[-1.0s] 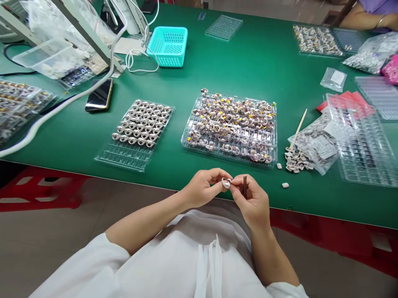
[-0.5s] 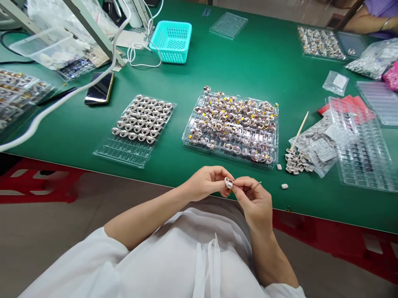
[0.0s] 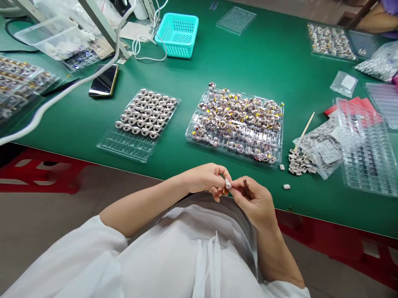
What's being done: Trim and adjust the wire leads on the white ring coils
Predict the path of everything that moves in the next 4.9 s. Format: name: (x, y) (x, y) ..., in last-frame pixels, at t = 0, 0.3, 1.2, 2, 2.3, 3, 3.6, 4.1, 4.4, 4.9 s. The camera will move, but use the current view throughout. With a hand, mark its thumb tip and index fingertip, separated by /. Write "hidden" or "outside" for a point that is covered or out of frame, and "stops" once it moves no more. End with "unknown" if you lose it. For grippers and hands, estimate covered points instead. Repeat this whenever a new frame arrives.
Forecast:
metal tweezers: (247, 189) (244, 186) (246, 178) (241, 176) (237, 177) (240, 177) (239, 179) (235, 189) (228, 201) (268, 187)
left hand: (232, 189)/(230, 184) (229, 191)/(229, 184) (235, 185)/(237, 176) (228, 182)/(230, 182) (227, 187)/(226, 184) (226, 185)/(227, 184) (226, 184)/(227, 181) (229, 182)/(228, 177) (228, 183)/(229, 182) (229, 177)/(229, 175)
right hand: (232, 189)/(229, 188) (230, 190)/(229, 189) (234, 182)/(235, 186) (231, 180)/(231, 184) (230, 183)/(230, 187) (230, 182)/(230, 186) (231, 182)/(230, 187) (232, 187)/(227, 185) (229, 191)/(223, 187) (263, 185)/(249, 177)

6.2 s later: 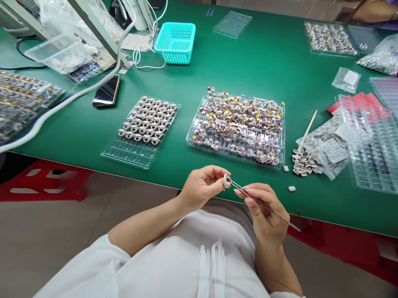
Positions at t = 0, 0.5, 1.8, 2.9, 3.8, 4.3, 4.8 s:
white ring-shaped earpiece: (226, 181) (227, 182) (232, 186) (235, 192) (230, 182) (231, 181) (233, 183)
metal tweezers: (264, 205) (263, 206) (252, 187) (256, 188) (258, 183) (249, 185) (249, 181)
left hand: (231, 181)/(229, 177) (233, 182)/(231, 177) (236, 186)/(236, 182) (238, 192)/(242, 187) (235, 181)/(234, 177) (233, 182)/(234, 177) (232, 182)/(236, 177)
right hand: (247, 199)/(248, 193) (246, 200)/(247, 195) (232, 190)/(235, 183) (236, 190)/(242, 190) (242, 188)/(240, 182) (234, 186)/(233, 190) (234, 185)/(233, 188)

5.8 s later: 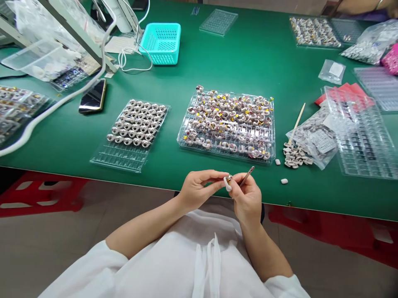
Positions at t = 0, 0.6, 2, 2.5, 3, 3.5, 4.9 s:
white ring-shaped earpiece: (228, 182) (225, 184) (232, 187) (231, 182) (233, 179) (223, 183) (221, 177)
metal tweezers: (245, 178) (237, 203) (247, 192) (289, 184) (276, 186) (244, 184) (237, 197)
small white plastic cap: (284, 180) (284, 180) (284, 180) (273, 183) (260, 186) (234, 178) (228, 178)
left hand: (226, 184)/(229, 177) (230, 182)/(229, 180) (234, 185)/(234, 183) (233, 182)/(233, 181) (236, 179)/(235, 177) (224, 182)/(226, 178) (223, 176)/(222, 173)
right hand: (230, 179)/(233, 182) (232, 192)/(228, 185) (241, 188)/(239, 189) (285, 183)/(281, 182) (261, 188)/(264, 183) (236, 185)/(237, 179) (229, 190)/(225, 178)

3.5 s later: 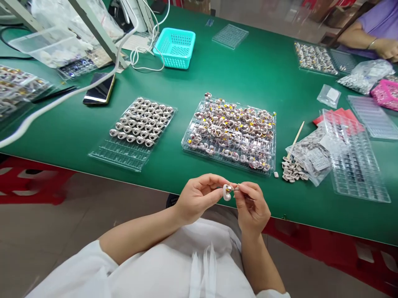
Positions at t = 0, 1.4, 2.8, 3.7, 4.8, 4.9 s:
white ring-shaped earpiece: (227, 192) (224, 185) (227, 186) (226, 190) (228, 191) (229, 191)
metal tweezers: (245, 195) (238, 206) (248, 197) (247, 196) stops
right hand: (237, 194)/(239, 188) (229, 198)/(229, 187) (234, 196)/(233, 192) (232, 193)/(232, 188) stops

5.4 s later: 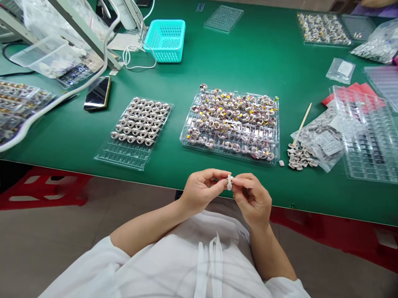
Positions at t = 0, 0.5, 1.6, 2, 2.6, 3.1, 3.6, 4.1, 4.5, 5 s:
white ring-shaped earpiece: (229, 182) (231, 182) (231, 182) (230, 180) (231, 182) (232, 183) (233, 184) (233, 188) (231, 188) (229, 191)
metal tweezers: (246, 192) (253, 183) (249, 183) (247, 190) (251, 187) (251, 188) (249, 182) (250, 186) (247, 186) (245, 193)

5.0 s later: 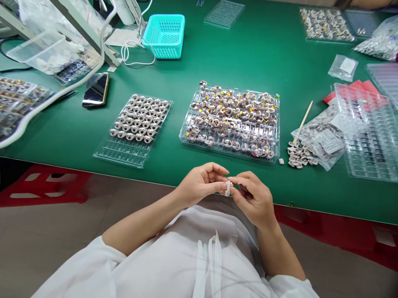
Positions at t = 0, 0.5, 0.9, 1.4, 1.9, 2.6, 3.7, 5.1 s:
white ring-shaped earpiece: (228, 189) (224, 190) (229, 195) (241, 196) (235, 195) (233, 181) (225, 195) (138, 147)
metal tweezers: (244, 191) (239, 194) (240, 196) (258, 201) (253, 202) (236, 190) hidden hidden
left hand: (232, 186)/(228, 176) (229, 187)/(227, 181) (233, 189)/(231, 180) (240, 213)/(248, 180) (234, 206)/(242, 180) (230, 182)/(229, 183) (224, 190)/(226, 190) (135, 154)/(143, 149)
right hand: (232, 189)/(228, 182) (229, 191)/(226, 185) (230, 195)/(224, 185) (237, 199)/(230, 196) (231, 199)/(226, 198) (235, 185)/(232, 173) (228, 196)/(223, 185) unknown

